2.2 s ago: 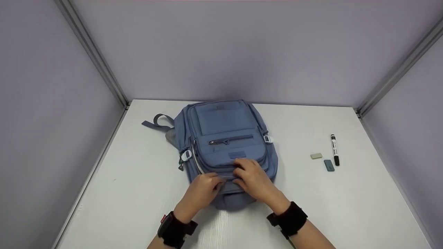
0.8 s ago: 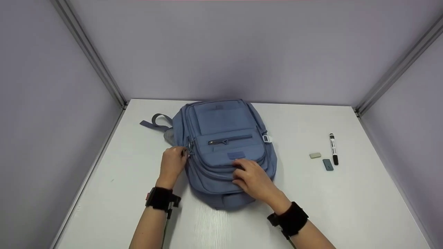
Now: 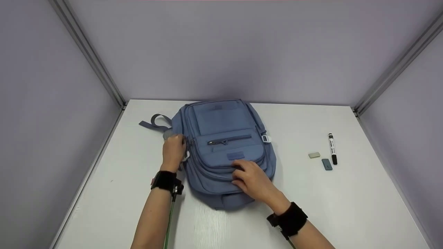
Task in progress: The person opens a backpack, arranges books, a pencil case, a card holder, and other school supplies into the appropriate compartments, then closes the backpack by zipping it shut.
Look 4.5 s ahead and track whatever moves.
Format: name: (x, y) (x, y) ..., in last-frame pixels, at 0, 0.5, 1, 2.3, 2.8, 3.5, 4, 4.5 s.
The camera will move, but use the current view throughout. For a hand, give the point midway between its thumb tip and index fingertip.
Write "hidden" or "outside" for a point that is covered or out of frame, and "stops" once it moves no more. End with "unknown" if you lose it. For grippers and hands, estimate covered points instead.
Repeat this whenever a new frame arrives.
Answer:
left hand: (182, 141) (188, 141) (191, 143) (196, 164) (203, 179) (216, 179) (218, 174) (216, 171)
right hand: (232, 181) (230, 173) (234, 161) unknown

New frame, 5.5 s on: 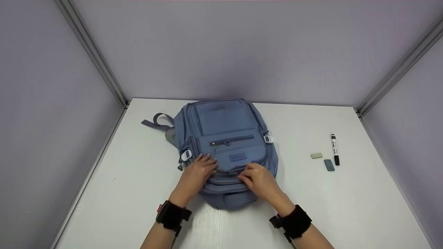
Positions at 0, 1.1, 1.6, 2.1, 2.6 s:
right hand: (238, 177) (262, 168) (273, 162) (274, 149) (273, 142)

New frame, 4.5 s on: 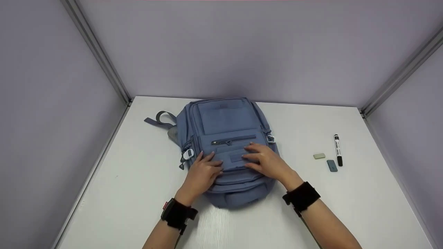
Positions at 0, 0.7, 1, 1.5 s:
left hand: (222, 171) (222, 168) (222, 165) (218, 152)
right hand: (244, 161) (244, 163) (244, 159) (249, 143)

